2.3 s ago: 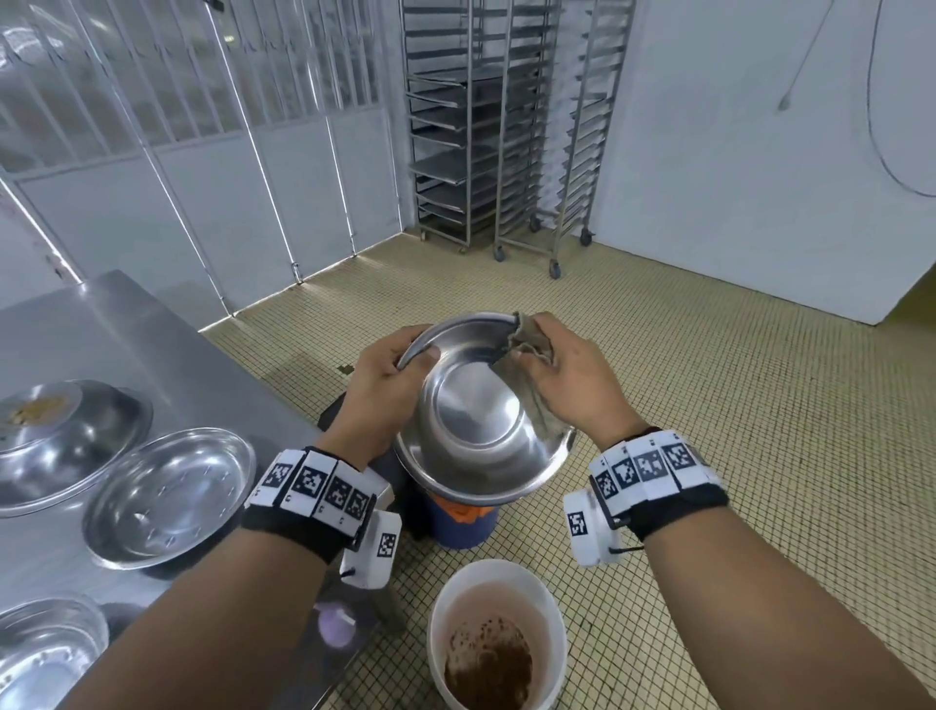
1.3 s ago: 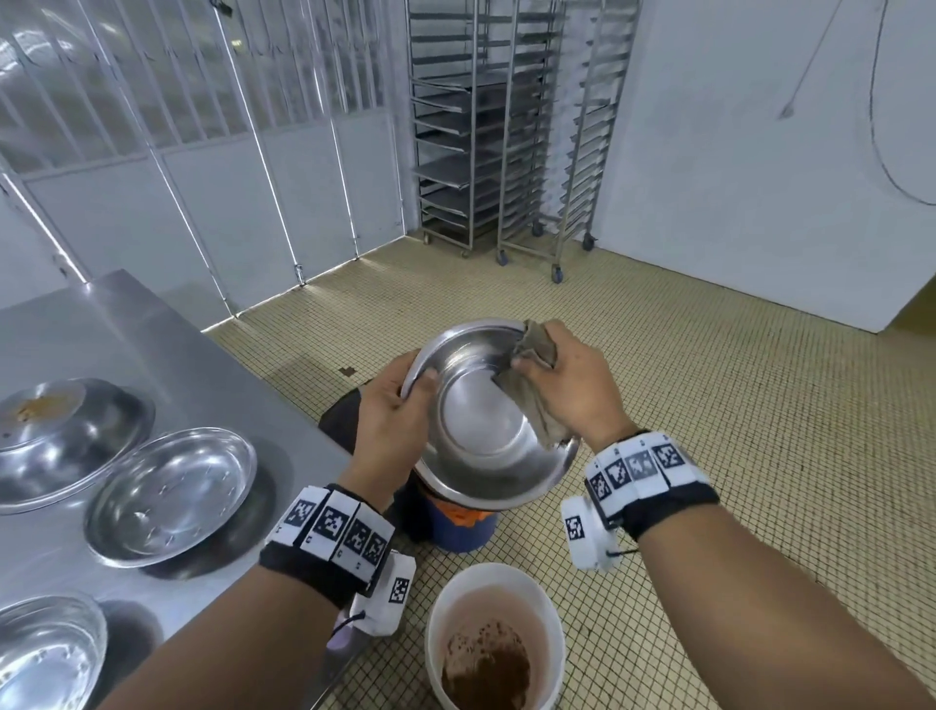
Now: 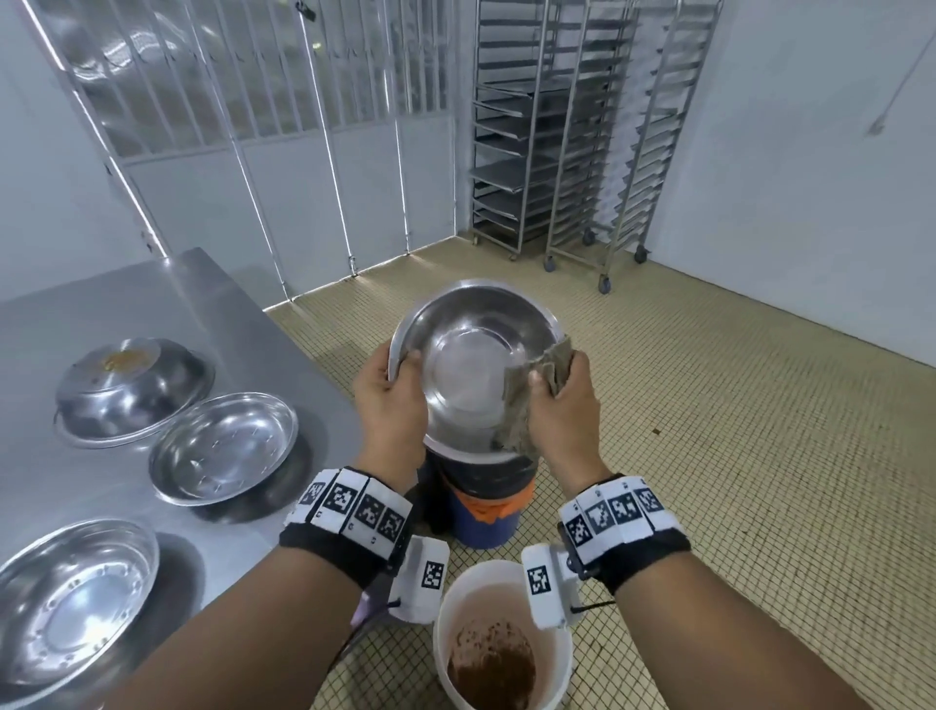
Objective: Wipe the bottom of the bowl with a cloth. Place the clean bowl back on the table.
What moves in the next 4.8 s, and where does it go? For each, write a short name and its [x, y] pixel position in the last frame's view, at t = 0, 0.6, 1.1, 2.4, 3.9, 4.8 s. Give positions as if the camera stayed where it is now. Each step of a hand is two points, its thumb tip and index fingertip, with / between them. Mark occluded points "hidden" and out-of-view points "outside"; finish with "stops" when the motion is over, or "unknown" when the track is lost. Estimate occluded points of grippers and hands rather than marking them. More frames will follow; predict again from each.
small stainless steel bowl: [475, 372] [321, 473] [11, 560] [6, 506] [3, 496] [3, 496]
grey-brown cloth: [526, 395] [388, 467] [118, 528] [75, 473] [185, 351] [180, 343]
left hand: [412, 354]/[427, 346] [232, 477]/[239, 469] outside outside [37, 386]/[29, 391] [63, 359]/[80, 397]
right hand: [543, 368]/[548, 364] [386, 435]/[393, 427] [107, 493]/[128, 473] [76, 449]/[80, 445] [172, 329]/[180, 340] [160, 337]/[185, 346]

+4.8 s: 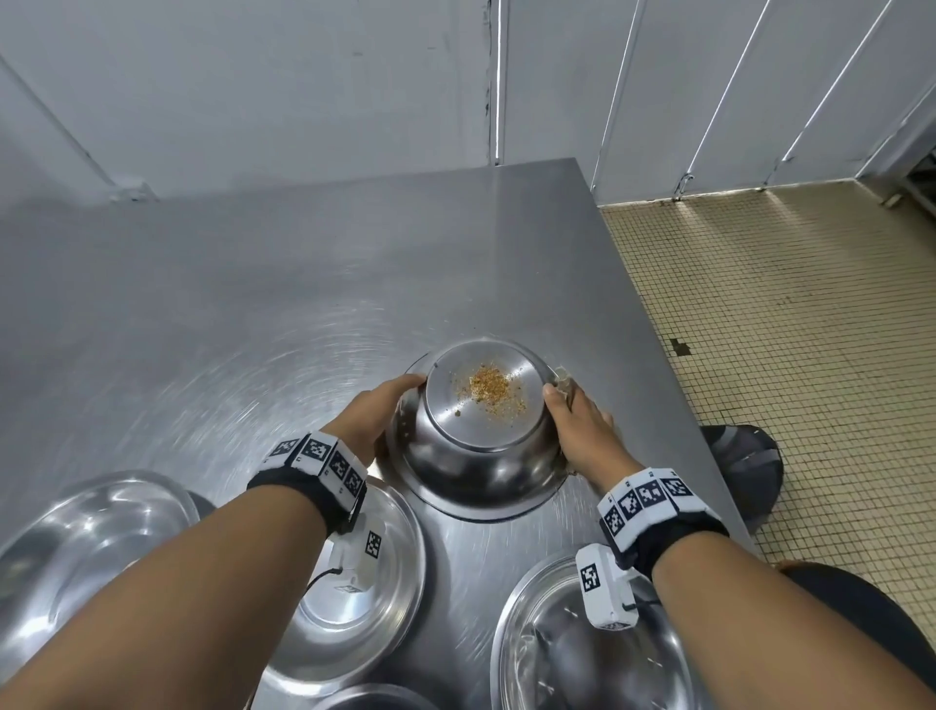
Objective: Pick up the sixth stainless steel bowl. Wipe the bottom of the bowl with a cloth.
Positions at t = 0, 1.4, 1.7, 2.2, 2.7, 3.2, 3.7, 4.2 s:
stainless steel bowl with barcode sticker: [480, 427] [561, 654] outside outside outside outside outside outside
grey-brown cloth: [563, 386] [796, 672] outside hidden outside outside outside outside
left hand: [432, 373]/[425, 405] [468, 602]/[452, 519] outside outside outside outside outside outside
right hand: [549, 381]/[558, 379] [753, 684]/[745, 593] outside unknown

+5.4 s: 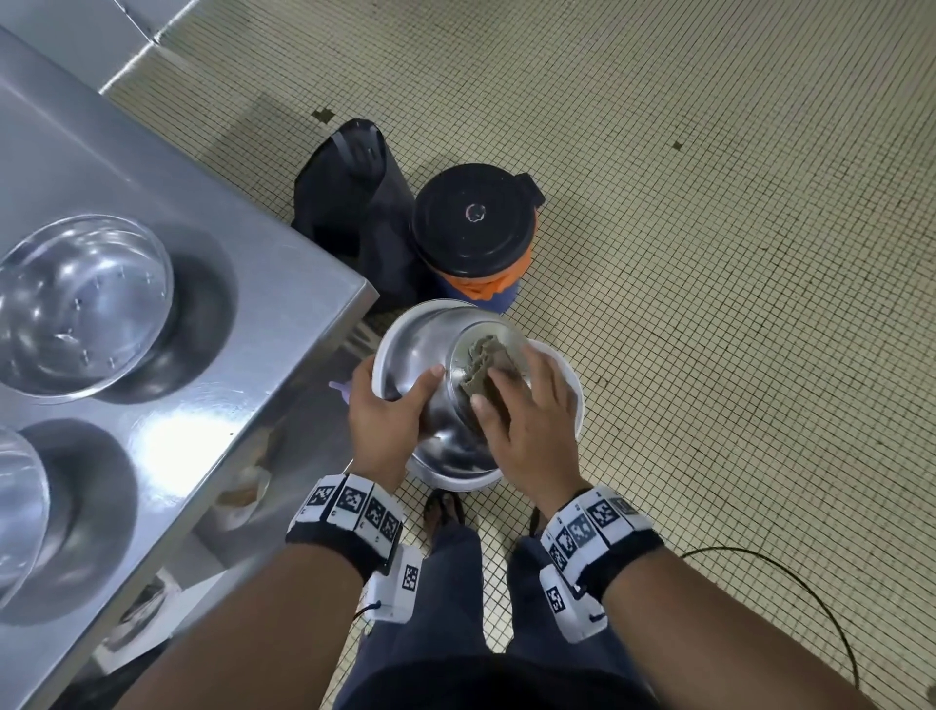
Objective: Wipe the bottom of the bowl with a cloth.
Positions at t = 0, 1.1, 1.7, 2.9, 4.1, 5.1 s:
stainless steel bowl with barcode sticker: [450, 392] [455, 410] [455, 406] [468, 405] [464, 382] [469, 398]
grey-brown cloth: [484, 366] [517, 371] [511, 397] [502, 355] [496, 363] hidden
left hand: [441, 363]/[395, 350] [446, 379]/[405, 364] [441, 372]/[405, 361] [469, 379]/[432, 359] [451, 346]/[420, 340] [448, 376]/[432, 369]
right hand: [484, 396]/[489, 374] [515, 393]/[524, 358] [511, 410]/[520, 384] [497, 359]/[501, 342] [490, 371]/[497, 355] [487, 324]/[480, 320]

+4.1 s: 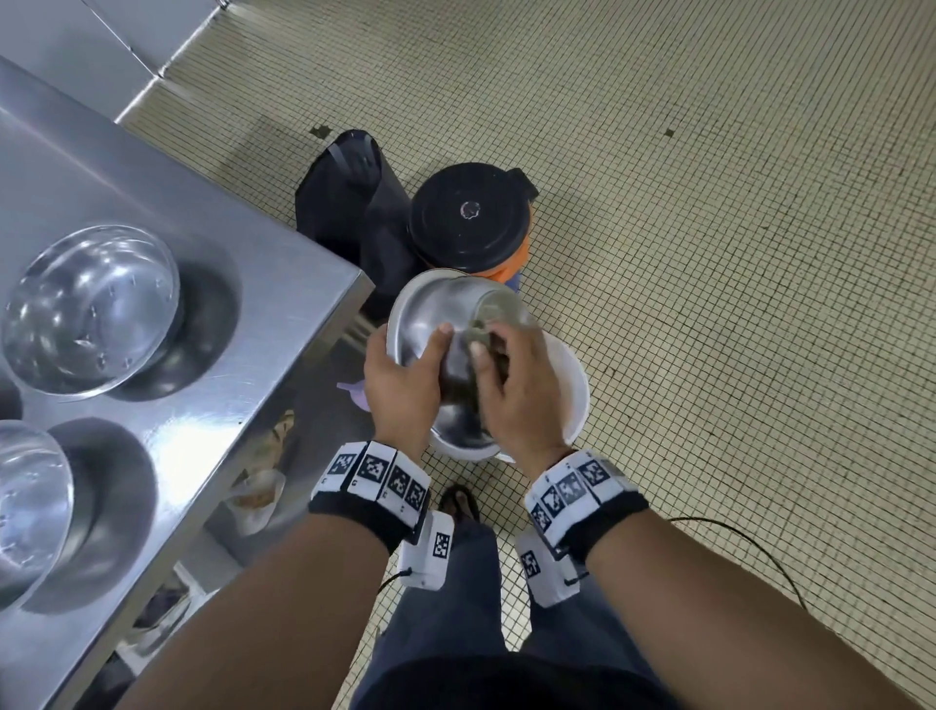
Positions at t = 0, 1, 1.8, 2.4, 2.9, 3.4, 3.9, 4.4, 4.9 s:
stainless steel bowl with barcode sticker: [458, 359] [463, 372] [443, 340] [445, 352] [447, 341] [439, 327] [430, 317] [446, 320] [426, 296]
grey-brown cloth: [487, 337] hidden [452, 343] [535, 290] [546, 303] [507, 279] [545, 287] [445, 291] [492, 251]
left hand: [443, 323]/[414, 321] [441, 351]/[426, 347] [390, 314]/[387, 322] [382, 318]/[380, 325] [383, 312]/[381, 320] [368, 291]/[369, 299] [338, 282]/[346, 293] [359, 286]/[366, 299] [317, 250]/[330, 262]
right hand: [481, 344]/[488, 329] [476, 299]/[471, 299] [456, 361]/[457, 327] [536, 301]/[538, 268] [546, 305]/[553, 281] [506, 294]/[513, 254] [554, 291]/[544, 285] [450, 336]/[440, 270] [497, 223]/[480, 155]

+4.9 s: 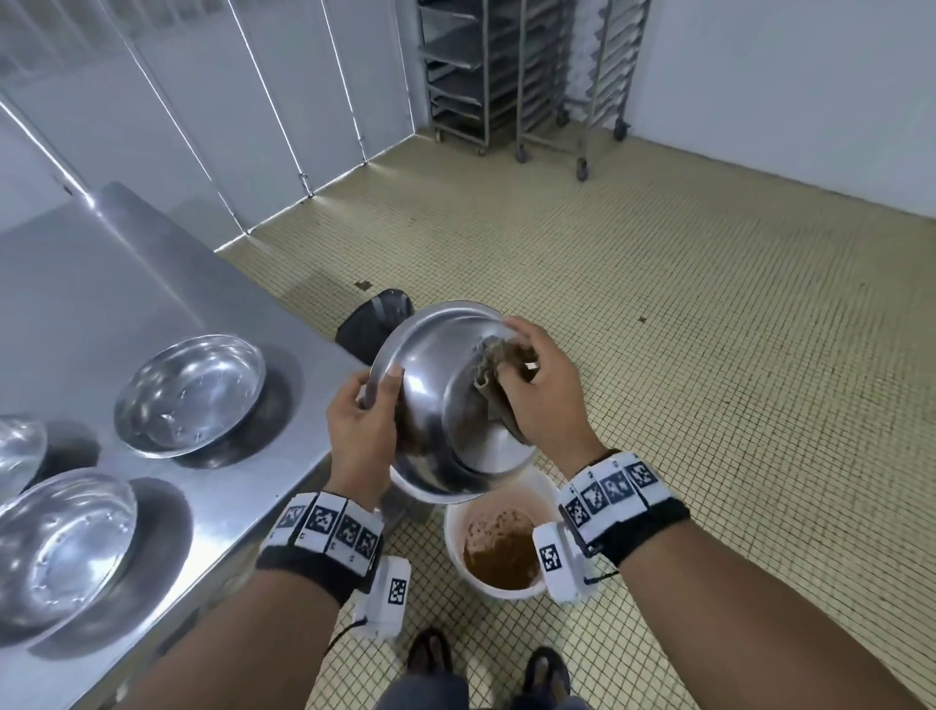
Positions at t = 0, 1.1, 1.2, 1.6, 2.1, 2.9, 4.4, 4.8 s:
stainless steel bowl with barcode sticker: [453, 401] [436, 339] [439, 339] [455, 335] [441, 333] [468, 370] [466, 381] [466, 384]
grey-brown cloth: [499, 378] [490, 306] [495, 307] [524, 290] [500, 280] [528, 336] [532, 349] [532, 352]
left hand: [393, 364]/[396, 373] [371, 292]/[373, 301] [373, 288]/[377, 305] [389, 271]/[388, 303] [391, 265]/[389, 291] [422, 290]/[416, 304] [413, 290]/[413, 316] [419, 295]/[418, 318]
right hand: [503, 362]/[497, 325] [514, 301]/[509, 291] [523, 286]/[516, 280] [514, 206]/[509, 195] [488, 157]/[469, 148] [514, 209]/[511, 211] [505, 275]/[498, 276] [500, 274]/[499, 290]

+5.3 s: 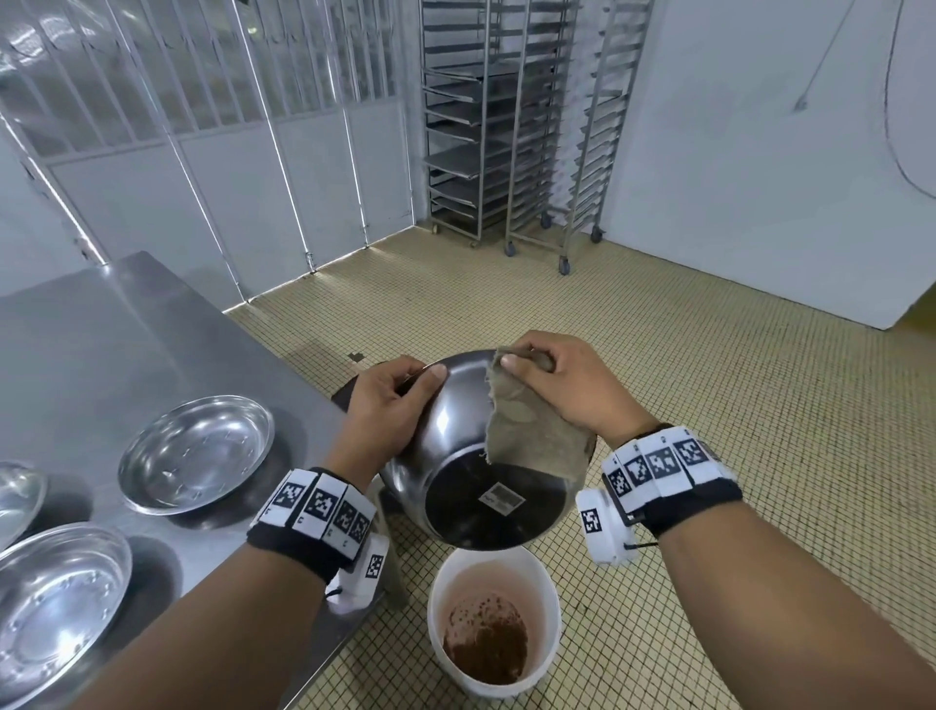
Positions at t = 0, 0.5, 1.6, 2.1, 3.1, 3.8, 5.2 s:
stainless steel bowl with barcode sticker: [480, 448] [488, 436] [482, 432] [475, 417] [482, 412] [478, 430] [475, 414]
grey-brown cloth: [531, 422] [543, 417] [546, 412] [555, 412] [559, 405] [540, 414] [543, 400]
left hand: [441, 369]/[437, 389] [441, 359]/[436, 376] [450, 345]/[442, 364] [427, 334]/[423, 358] [429, 325]/[425, 349] [453, 343]/[446, 362] [440, 320]/[437, 342]
right hand: [504, 355]/[504, 362] [525, 344]/[521, 355] [531, 343]/[527, 356] [552, 344]/[547, 369] [558, 339]/[554, 362] [531, 344]/[525, 356] [537, 330]/[529, 340]

